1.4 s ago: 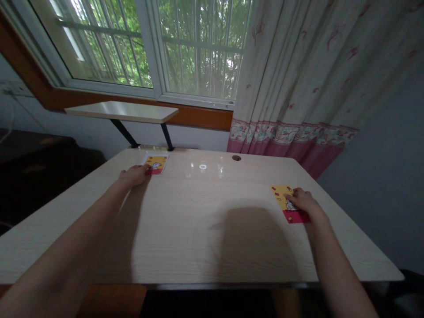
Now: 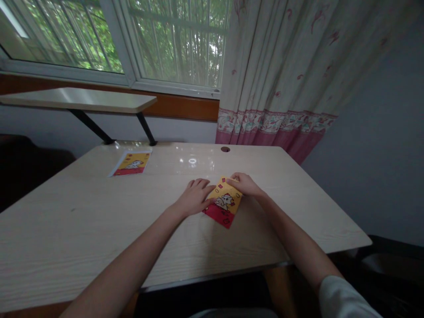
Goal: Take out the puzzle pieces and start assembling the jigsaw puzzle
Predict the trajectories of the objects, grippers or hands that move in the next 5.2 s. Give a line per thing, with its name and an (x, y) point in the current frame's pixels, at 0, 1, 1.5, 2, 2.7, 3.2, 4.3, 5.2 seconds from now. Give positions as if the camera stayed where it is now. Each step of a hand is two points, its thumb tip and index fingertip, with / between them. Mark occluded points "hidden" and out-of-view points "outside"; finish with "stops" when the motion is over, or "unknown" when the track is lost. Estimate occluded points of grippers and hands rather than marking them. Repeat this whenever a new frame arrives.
yellow and pink jigsaw puzzle: (224, 202) (216, 187) (213, 186) (212, 186) (211, 188) (210, 189) (214, 187) (215, 188)
left hand: (215, 199)/(216, 188) (210, 182)/(206, 180) (206, 176)/(198, 171) (211, 180)/(207, 178) (209, 184)/(206, 177) unknown
right hand: (226, 180)/(229, 183) (225, 174)/(226, 171) (221, 175)/(221, 174) (222, 175)/(225, 173) (222, 179)/(222, 175) (221, 180)/(221, 179) (216, 179)/(218, 178) (215, 178)/(219, 176)

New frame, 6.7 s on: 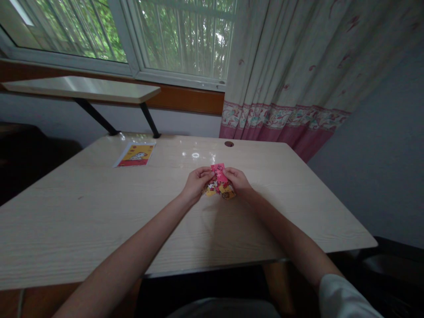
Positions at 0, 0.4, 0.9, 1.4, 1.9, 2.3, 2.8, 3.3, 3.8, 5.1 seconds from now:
left hand: (218, 174)/(214, 172) (218, 176)/(214, 172) (217, 172)/(214, 173) (215, 173)/(214, 176) (212, 177)/(211, 179) (218, 178)/(216, 177) (216, 176)/(213, 174) (215, 179)/(215, 175) (212, 178)/(212, 179) (213, 182)/(211, 181)

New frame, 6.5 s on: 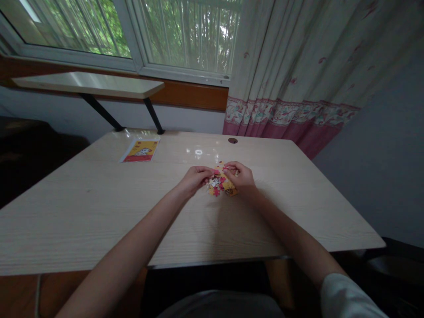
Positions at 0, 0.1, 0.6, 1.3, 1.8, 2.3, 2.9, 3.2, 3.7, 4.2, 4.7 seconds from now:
left hand: (216, 173)/(216, 175) (215, 176)/(215, 175) (218, 181)/(219, 181) (227, 183)/(226, 182) (219, 175)/(218, 175) (215, 177)/(218, 173) (218, 179)/(216, 177) (222, 176)/(220, 175) (217, 173)/(218, 171) (217, 173)/(217, 172) (219, 170)/(218, 167)
right hand: (223, 171)/(223, 168) (223, 173)/(223, 169) (230, 191)/(233, 182) (224, 176)/(232, 172) (221, 177)/(223, 172) (225, 179)/(225, 171) (229, 178)/(230, 173) (224, 174)/(226, 170) (223, 171)/(224, 172) (220, 179)/(222, 180) (222, 173)/(224, 178)

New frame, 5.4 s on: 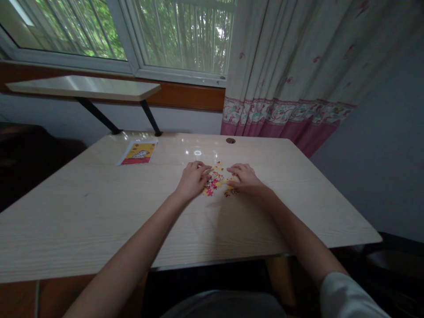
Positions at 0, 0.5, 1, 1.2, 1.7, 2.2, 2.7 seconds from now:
yellow and pink jigsaw puzzle: (218, 181) (219, 184) (217, 187) (216, 186) (165, 190) (116, 195) (137, 187)
left hand: (209, 175)/(211, 170) (215, 181)/(214, 169) (222, 200)/(210, 173) (223, 198)/(213, 172) (172, 201)/(165, 178) (121, 201)/(122, 183) (129, 192)/(132, 181)
right hand: (226, 182)/(227, 171) (217, 178)/(216, 165) (217, 187)/(213, 172) (213, 188)/(214, 171) (158, 193)/(162, 176) (102, 191)/(114, 180) (130, 169)/(134, 166)

